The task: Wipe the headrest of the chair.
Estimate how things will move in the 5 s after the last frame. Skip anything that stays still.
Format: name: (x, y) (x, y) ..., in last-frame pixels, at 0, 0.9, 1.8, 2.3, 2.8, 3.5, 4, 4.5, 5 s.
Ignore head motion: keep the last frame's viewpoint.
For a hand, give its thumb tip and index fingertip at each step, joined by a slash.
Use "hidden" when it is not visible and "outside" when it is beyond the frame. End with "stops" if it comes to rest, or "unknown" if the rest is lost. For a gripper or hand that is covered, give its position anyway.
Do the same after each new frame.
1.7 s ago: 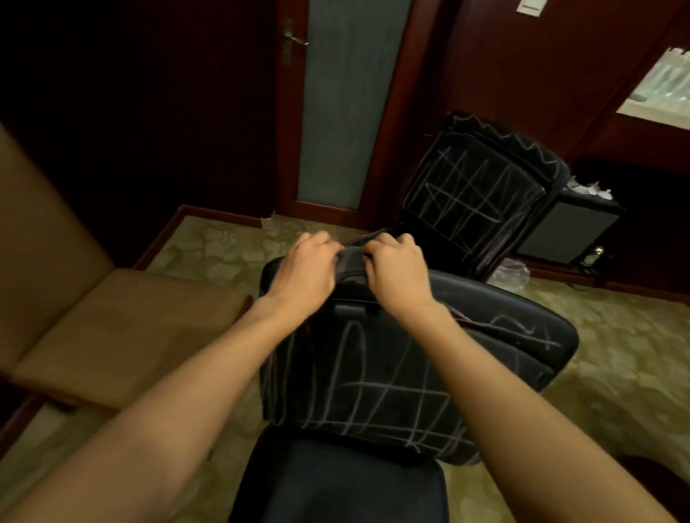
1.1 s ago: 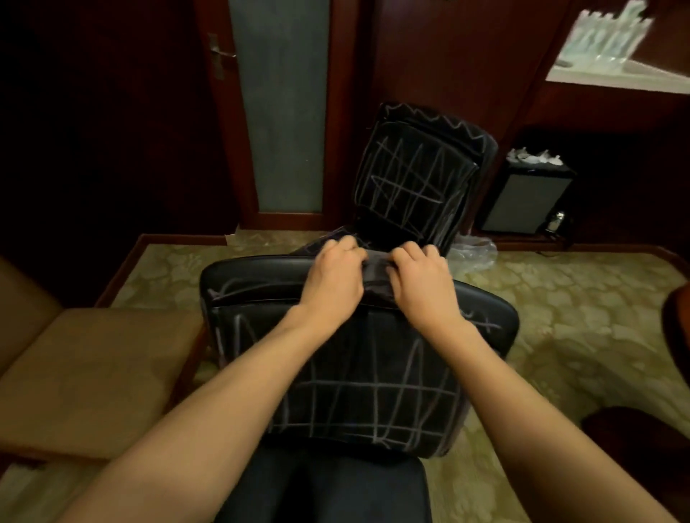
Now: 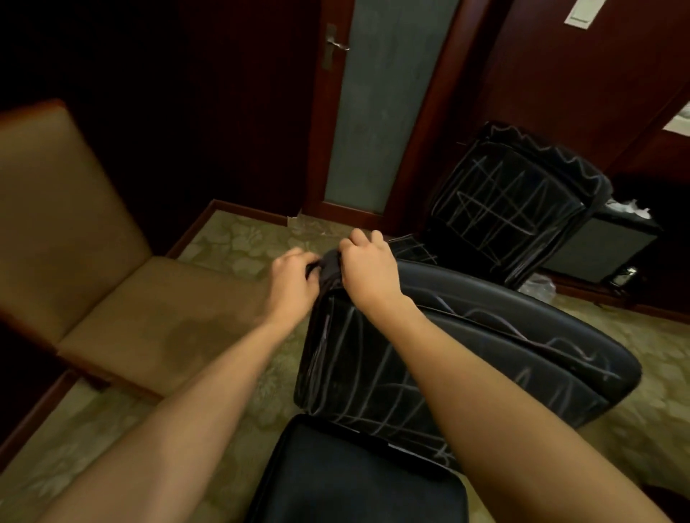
gray cleaning cloth: (329, 270) (657, 388) (466, 297) (641, 388) (443, 297) (436, 291) (640, 404) (546, 363) (591, 394)
left hand: (313, 267)/(319, 259) (626, 378)/(649, 366) (441, 302)/(450, 289) (611, 380)/(633, 366) (423, 296)/(431, 285) (413, 294)/(423, 286) (601, 403)/(622, 403) (517, 361)/(531, 358) (563, 390)/(578, 389)
right hand: (351, 257)/(346, 245) (648, 399)/(669, 398) (485, 317)/(492, 305) (638, 404)/(655, 403) (461, 309)/(470, 301) (454, 307)/(460, 300) (645, 419)/(650, 410) (562, 380)/(559, 372) (605, 414)/(605, 405)

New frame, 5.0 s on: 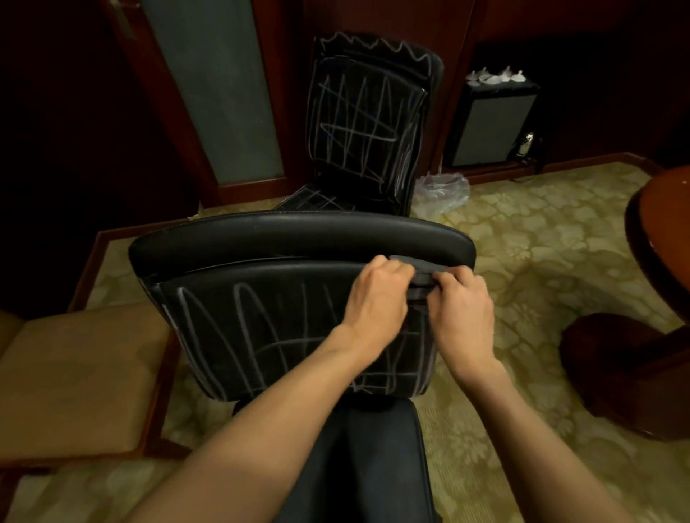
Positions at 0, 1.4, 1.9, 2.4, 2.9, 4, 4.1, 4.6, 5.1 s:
gray cleaning cloth: (420, 279) (347, 269) (441, 285) (229, 273) (149, 256) (92, 326) (90, 333) (83, 285) (11, 339)
black swivel chair with chalk-marked backrest: (302, 340) (302, 340) (302, 340) (302, 340) (302, 340) (302, 340) (302, 340) (260, 361) (242, 363)
left hand: (392, 288)/(404, 281) (324, 273)/(330, 265) (419, 285)/(424, 281) (208, 281)/(216, 268) (130, 269)/(136, 258) (82, 338)/(82, 328) (79, 347)/(78, 338) (91, 294)/(71, 282) (32, 347)/(2, 332)
right hand: (439, 292)/(440, 283) (367, 280)/(367, 265) (453, 292)/(456, 282) (249, 278)/(253, 273) (172, 256)/(177, 249) (105, 324)/(106, 314) (102, 334)/(106, 325) (90, 270)/(95, 257) (9, 328)/(13, 315)

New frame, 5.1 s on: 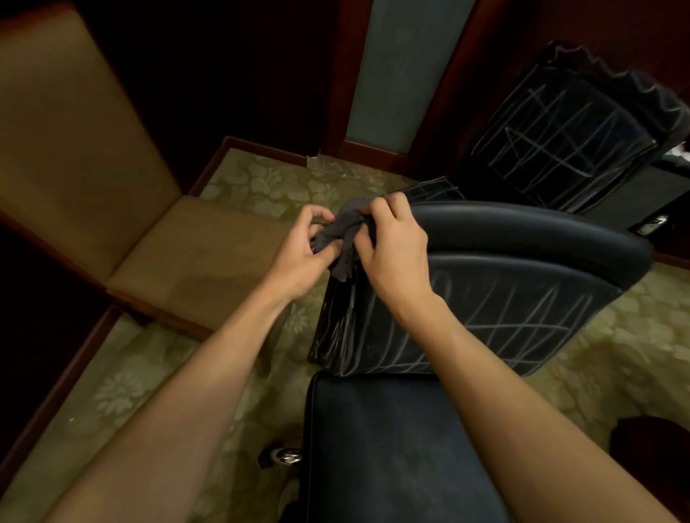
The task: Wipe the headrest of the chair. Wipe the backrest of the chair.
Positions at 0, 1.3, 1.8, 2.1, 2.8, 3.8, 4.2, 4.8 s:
gray cleaning cloth: (344, 232) (197, 465) (192, 472) (209, 468) (231, 475) (234, 489) outside outside
black swivel chair with chalk-marked backrest: (458, 329) (392, 356) (387, 363) (374, 348) stops
left hand: (340, 243)/(333, 222) (177, 477)/(166, 444) (182, 470)/(168, 451) (212, 468)/(198, 456) (238, 472)/(219, 476) (243, 479)/(233, 478) outside (229, 520)/(229, 517)
right hand: (362, 224)/(366, 214) (236, 484)/(238, 446) (226, 501)/(237, 466) (231, 497)/(249, 462) (236, 506)/(255, 468) (234, 513)/(252, 487) outside outside

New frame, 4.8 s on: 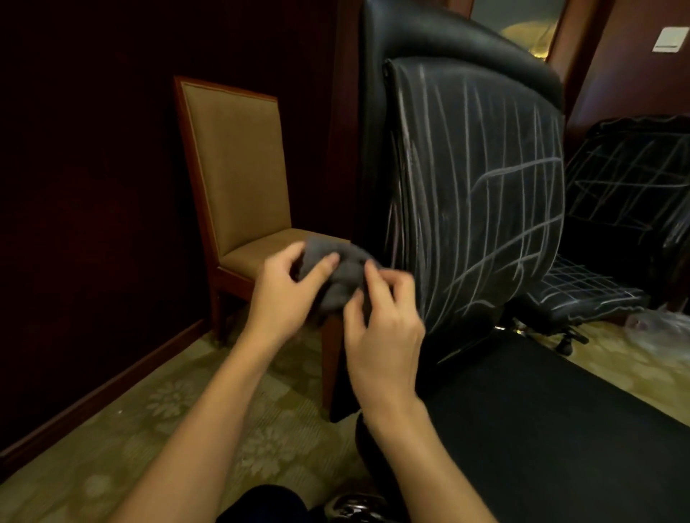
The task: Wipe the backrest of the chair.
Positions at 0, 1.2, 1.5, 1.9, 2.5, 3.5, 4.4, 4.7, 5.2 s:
gray cleaning cloth: (340, 275) (331, 392) (335, 366) (337, 336) (331, 344) (352, 379) (354, 369) (355, 376) (363, 384)
left hand: (334, 258)/(335, 253) (331, 375)/(330, 375) (337, 343)/(336, 350) (345, 330)/(334, 334) (339, 333)/(330, 340) (346, 365)/(340, 369) (352, 365)/(344, 365) (350, 365)/(342, 368) (355, 372)/(349, 368)
right hand: (356, 290)/(370, 260) (340, 413)/(350, 390) (352, 389)/(363, 365) (347, 370)/(359, 345) (346, 365)/(352, 340) (370, 386)/(371, 369) (366, 389)/(367, 366) (370, 385)/(369, 369) (377, 391)/(373, 380)

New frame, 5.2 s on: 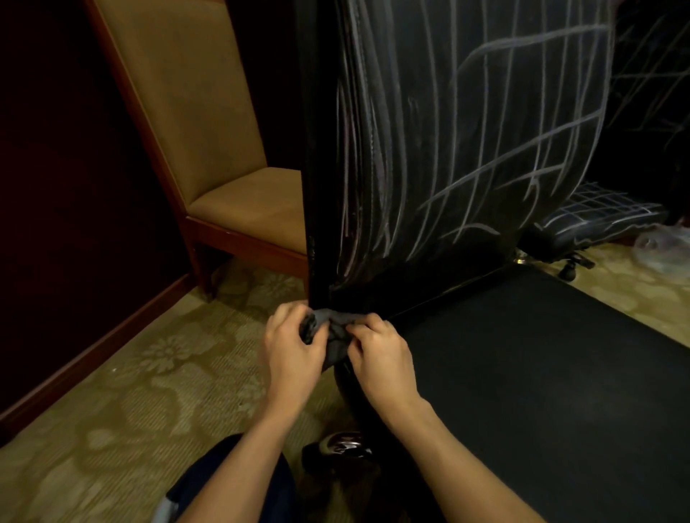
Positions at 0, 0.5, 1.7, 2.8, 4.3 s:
gray cleaning cloth: (334, 332) (342, 331) (319, 315) (271, 301) (400, 417)
left hand: (324, 321)/(317, 317) (331, 318)/(321, 329) (318, 297)/(305, 318) (254, 264)/(258, 286) (361, 417)/(385, 373)
right hand: (351, 339)/(347, 327) (365, 327)/(359, 317) (343, 335)/(344, 313) (304, 317)/(307, 289) (429, 354)/(428, 335)

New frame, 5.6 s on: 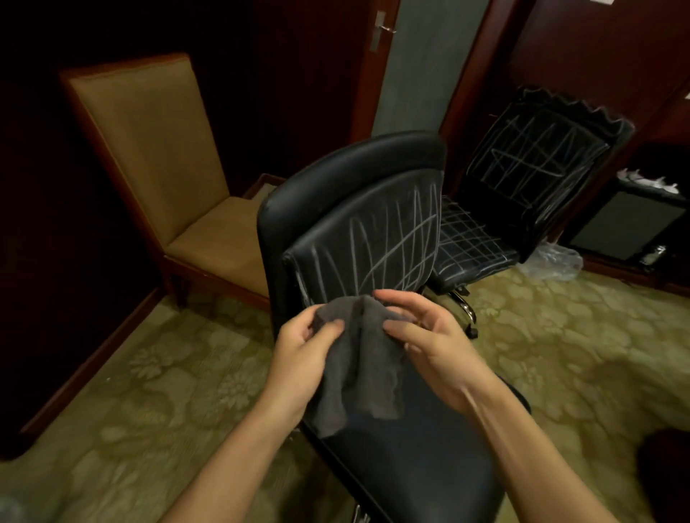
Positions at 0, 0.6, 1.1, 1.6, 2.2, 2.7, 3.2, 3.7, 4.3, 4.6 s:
gray cleaning cloth: (359, 356) (362, 306) (342, 268) (332, 229) (330, 220) (335, 212) (341, 207) (356, 212) (379, 206) (388, 212)
black swivel chair with chalk-marked backrest: (372, 270) (372, 270) (372, 270) (372, 276) (387, 273) (379, 263) (383, 259) (392, 260) (386, 271) (395, 276)
left hand: (341, 316)/(351, 309) (327, 286)/(328, 286) (308, 263)/(299, 274) (306, 223)/(289, 234) (315, 237)/(311, 224) (319, 232)/(317, 208) (327, 222)/(326, 210) (343, 224)/(341, 213) (364, 220)/(364, 207) (372, 223)/(372, 209)
right hand: (384, 326)/(375, 296) (391, 297)/(393, 290) (371, 245)/(372, 249) (332, 223)/(333, 192) (336, 228)/(339, 207) (349, 220)/(345, 205) (357, 205)/(351, 197) (371, 209)/(366, 202) (395, 200)/(392, 194) (403, 216)/(402, 206)

